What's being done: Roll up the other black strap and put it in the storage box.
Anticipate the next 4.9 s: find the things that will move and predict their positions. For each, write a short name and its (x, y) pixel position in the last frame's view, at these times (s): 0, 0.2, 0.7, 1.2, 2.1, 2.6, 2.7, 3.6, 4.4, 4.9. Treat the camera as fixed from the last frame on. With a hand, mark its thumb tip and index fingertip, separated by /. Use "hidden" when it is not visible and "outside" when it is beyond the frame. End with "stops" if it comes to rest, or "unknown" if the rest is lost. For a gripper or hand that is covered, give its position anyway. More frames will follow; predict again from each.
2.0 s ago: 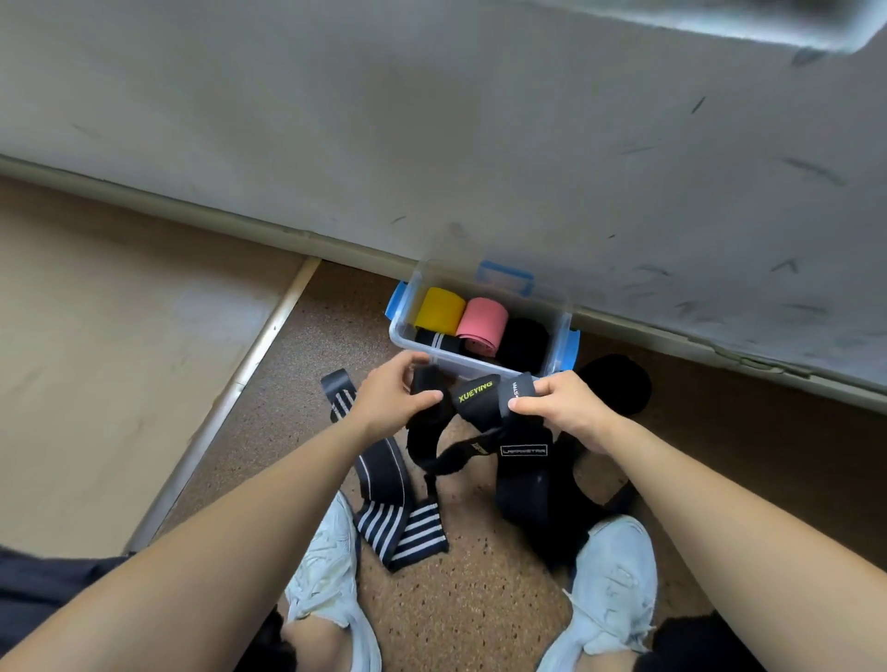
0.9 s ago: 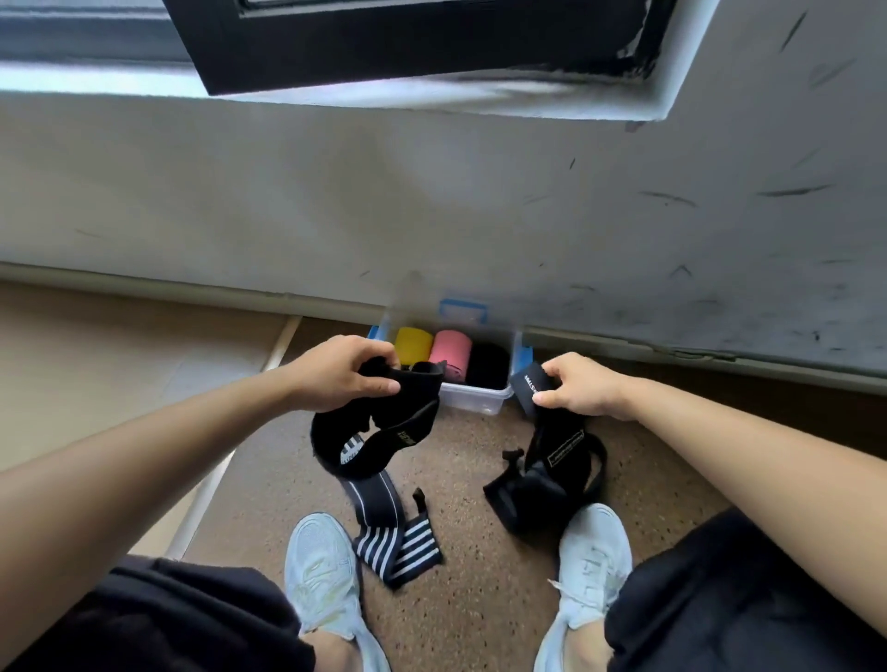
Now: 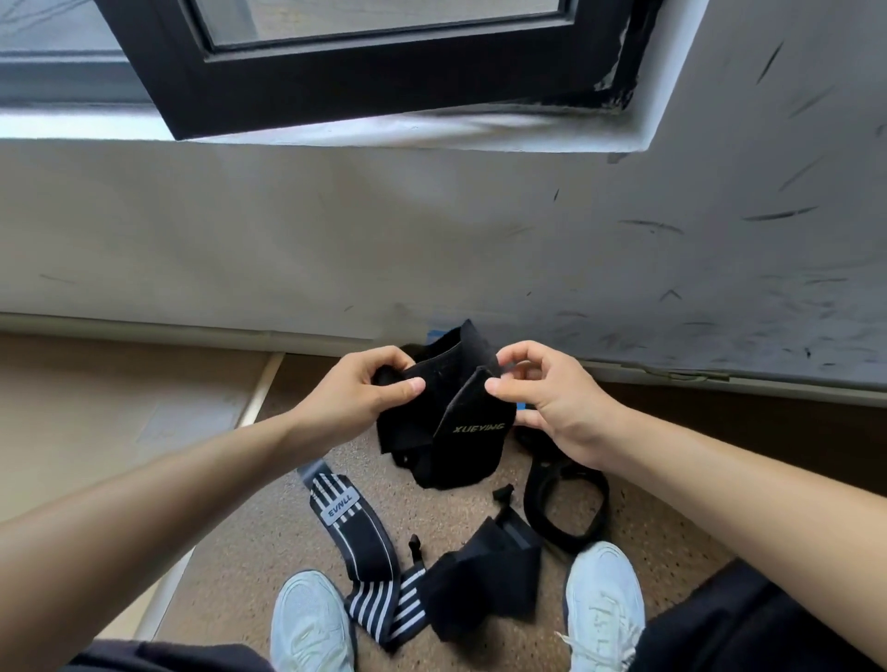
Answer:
black wrist strap with yellow lettering: (423, 402) (424, 425) (427, 412) (418, 437) (380, 399) (403, 378) (411, 379) (436, 402) (447, 413) (412, 390)
black wrist strap with yellow lettering: (468, 427) (492, 430) (479, 439) (497, 453) (541, 407) (517, 394) (513, 391) (552, 416) (531, 425) (523, 404)
left hand: (423, 385)/(416, 390) (429, 397)/(424, 399) (446, 371)/(439, 367) (439, 398)/(449, 383) (390, 367)/(385, 380) (401, 342)/(406, 340) (410, 347)/(411, 343) (438, 393)/(393, 385) (454, 405)/(454, 391) (424, 350)/(423, 346)
right hand: (485, 389)/(493, 370) (493, 378)/(495, 368) (447, 425)/(470, 368) (480, 389)/(476, 395) (529, 351)/(526, 361) (497, 343)/(496, 345) (492, 342)/(498, 341) (511, 380)/(535, 366) (507, 380)/(513, 380) (483, 341)/(542, 330)

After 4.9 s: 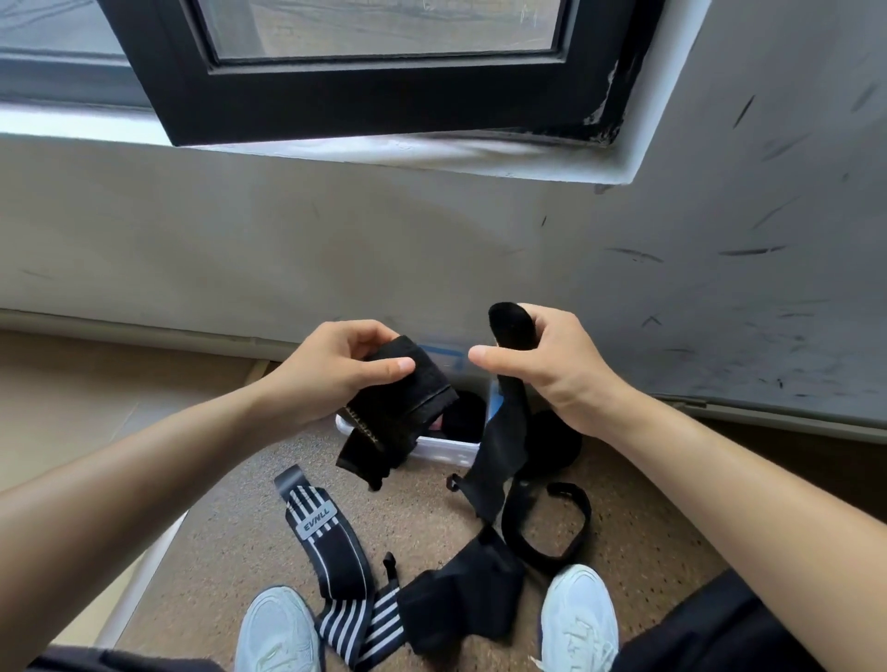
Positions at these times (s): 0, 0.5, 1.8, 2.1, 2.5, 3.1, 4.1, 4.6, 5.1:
black wrist strap with yellow lettering: (395, 405) (395, 387) (422, 382) (424, 364) (437, 360) (449, 378) (449, 365) (468, 399) (474, 387)
black wrist strap with yellow lettering: (503, 423) (488, 413) (462, 432) (442, 434) (454, 420) (468, 440) (461, 427) (523, 434) (564, 434)
left hand: (409, 365)/(408, 361) (403, 356)/(399, 342) (430, 391)/(435, 341) (444, 384)/(422, 339) (440, 366)/(420, 348) (457, 387)/(452, 392) (432, 333)/(427, 370) (440, 346)/(447, 328) (412, 405)/(403, 409)
right hand: (466, 358)/(524, 351) (469, 364)/(484, 360) (486, 354)/(461, 336) (469, 352)/(502, 320) (461, 364)/(477, 342) (457, 346)/(494, 369) (448, 369)/(470, 333) (476, 378)/(459, 351) (542, 360)/(522, 347)

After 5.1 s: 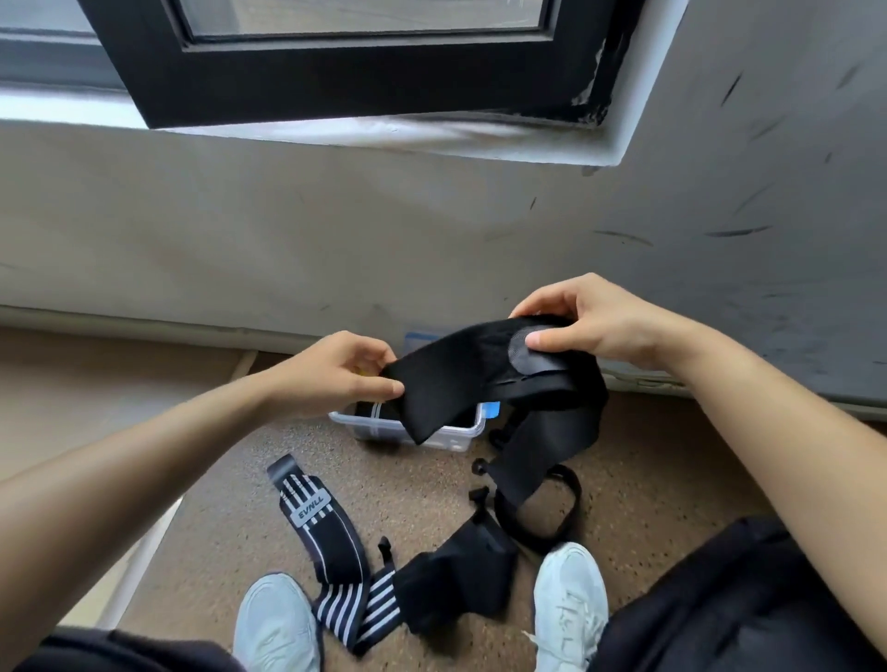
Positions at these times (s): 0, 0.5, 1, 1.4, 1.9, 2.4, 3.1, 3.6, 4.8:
black wrist strap with yellow lettering: (464, 371) (441, 378) (428, 358) (458, 355) (457, 373) (460, 378) (454, 367) stops
black wrist strap with yellow lettering: (554, 416) (558, 421) (461, 447) (495, 453) (498, 455) (499, 460) (500, 455) (499, 457) (483, 463)
left hand: (403, 391)/(394, 394) (410, 355)/(401, 351) (415, 310)/(422, 314) (424, 282)/(432, 300) (426, 329)/(445, 322) (435, 323)/(452, 330) (430, 329)/(433, 314) (439, 337)/(442, 327) (433, 333)/(435, 311)
right hand: (531, 343)/(512, 331) (527, 357)/(518, 341) (441, 386)/(452, 332) (471, 322)/(464, 310) (468, 324)/(457, 335) (473, 327)/(463, 318) (465, 325)/(457, 331) (470, 339)/(456, 314) (472, 300)/(446, 316)

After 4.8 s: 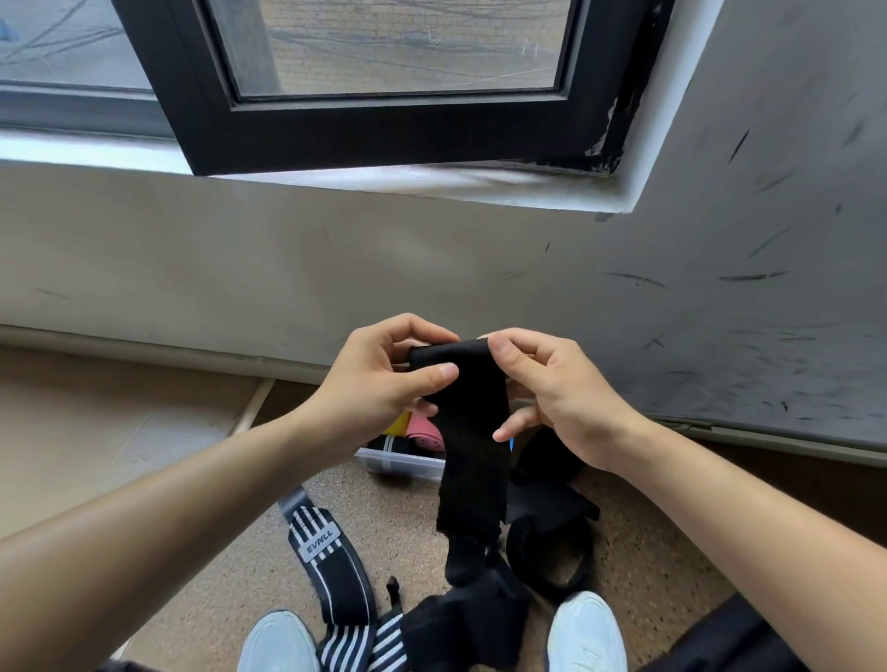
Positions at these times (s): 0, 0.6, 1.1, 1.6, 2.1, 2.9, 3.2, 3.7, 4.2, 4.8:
black wrist strap with yellow lettering: (468, 409) (468, 410) (470, 411) (465, 414) (464, 406) (463, 401) (465, 399) (460, 396) (466, 385) (458, 366)
black wrist strap with yellow lettering: (499, 506) (492, 510) (493, 509) (483, 507) (477, 493) (473, 473) (469, 468) (427, 475) (478, 454) (451, 446)
left hand: (452, 374)/(454, 352) (453, 345)/(458, 360) (459, 375)/(458, 347) (459, 371)/(457, 363) (457, 383)/(453, 348) (459, 381)/(458, 346) (477, 365)/(477, 363) (468, 379)/(462, 352) (469, 379)/(472, 360) (461, 369)/(459, 335)
right hand: (491, 343)/(464, 357) (492, 369)/(474, 340) (488, 358)/(473, 353) (482, 386)/(472, 350) (485, 355)/(469, 352) (491, 334)/(461, 357) (485, 357)/(474, 344) (477, 362)/(469, 348) (481, 369)/(476, 343) (490, 334)/(463, 351)

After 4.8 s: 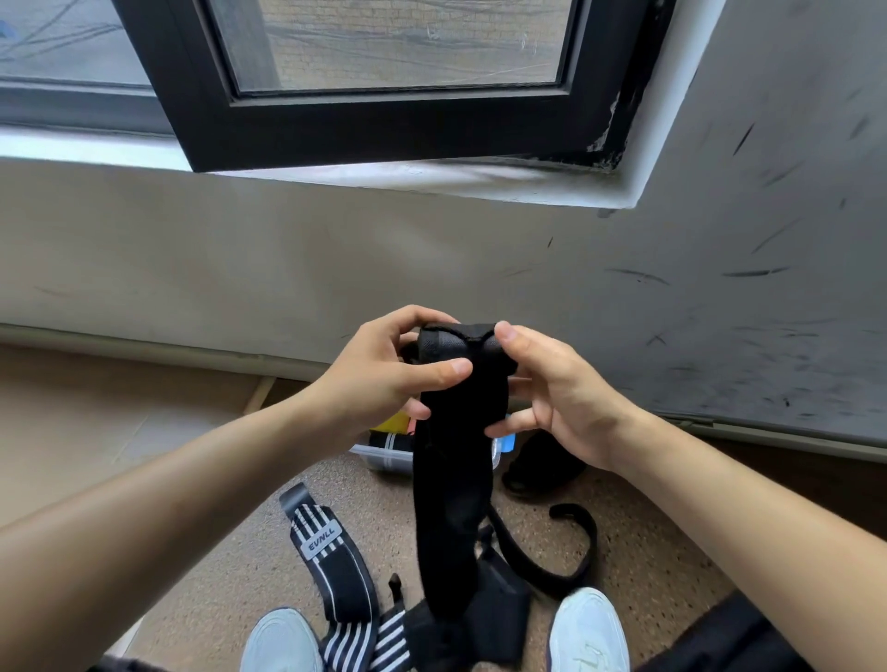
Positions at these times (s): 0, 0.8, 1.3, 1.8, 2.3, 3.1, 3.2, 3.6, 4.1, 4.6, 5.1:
black wrist strap with yellow lettering: (462, 363) (473, 357) (466, 363) (466, 360) (473, 360) (468, 353) (473, 348) (465, 365) stops
black wrist strap with yellow lettering: (455, 443) (467, 422) (458, 430) (461, 408) (469, 388) (468, 388) (471, 391) (462, 406) (467, 392) (471, 376) (466, 359)
left hand: (465, 366)/(463, 331) (469, 367)/(477, 354) (461, 354)/(464, 350) (470, 375)/(462, 328) (469, 332)/(476, 354) (472, 375)/(456, 320) (465, 361)/(467, 342) (457, 339)/(462, 352) (458, 388)/(452, 328) (464, 349)/(469, 358) (461, 369)/(454, 334)
right hand: (494, 331)/(466, 348) (492, 344)/(482, 336) (484, 395)/(477, 338) (490, 336)/(463, 351) (483, 375)/(482, 331) (492, 342)/(472, 337) (493, 349)/(482, 326) (484, 399)/(475, 331) (490, 347)/(465, 356) (493, 381)/(484, 326) (484, 353)/(469, 343)

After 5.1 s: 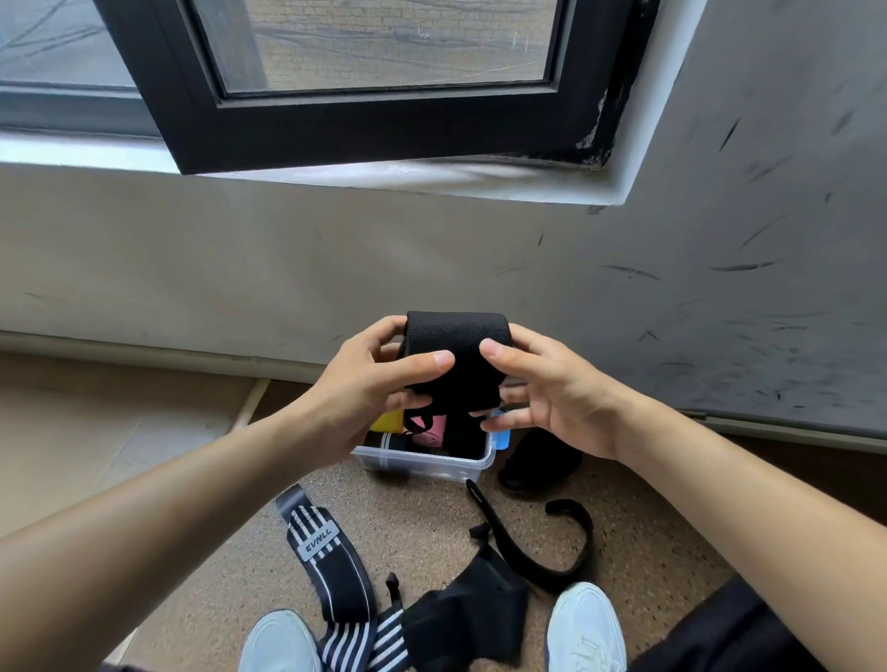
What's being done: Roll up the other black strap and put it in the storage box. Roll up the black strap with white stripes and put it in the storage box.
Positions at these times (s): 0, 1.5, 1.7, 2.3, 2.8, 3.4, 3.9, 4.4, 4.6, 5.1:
black wrist strap with yellow lettering: (456, 358) (432, 386) (435, 406) (444, 445) (441, 451) (441, 458) (441, 450) stops
black wrist strap with yellow lettering: (456, 358) (432, 386) (435, 406) (444, 445) (441, 451) (441, 458) (441, 450) stops
black strap with white logo patch: (466, 614) (466, 614) (466, 614) (466, 614) (466, 614) (466, 614) (466, 614) (460, 621) (466, 614) (463, 564)
left hand: (451, 367)/(445, 332) (434, 411)/(436, 370) (434, 420)/(438, 390) (435, 451)/(448, 427) (447, 445)/(449, 435) (452, 447)/(452, 434) (444, 440)/(449, 435) (373, 578)/(371, 544) (352, 600)/(354, 569) (418, 559)/(405, 553)
right hand: (474, 351)/(460, 341) (448, 409)/(442, 366) (472, 429)/(472, 395) (474, 465)/(480, 426) (476, 466)/(481, 429) (475, 465)/(481, 428) (518, 471)/(524, 463) (432, 648)/(427, 614) (453, 621)/(444, 611) (453, 551)/(453, 548)

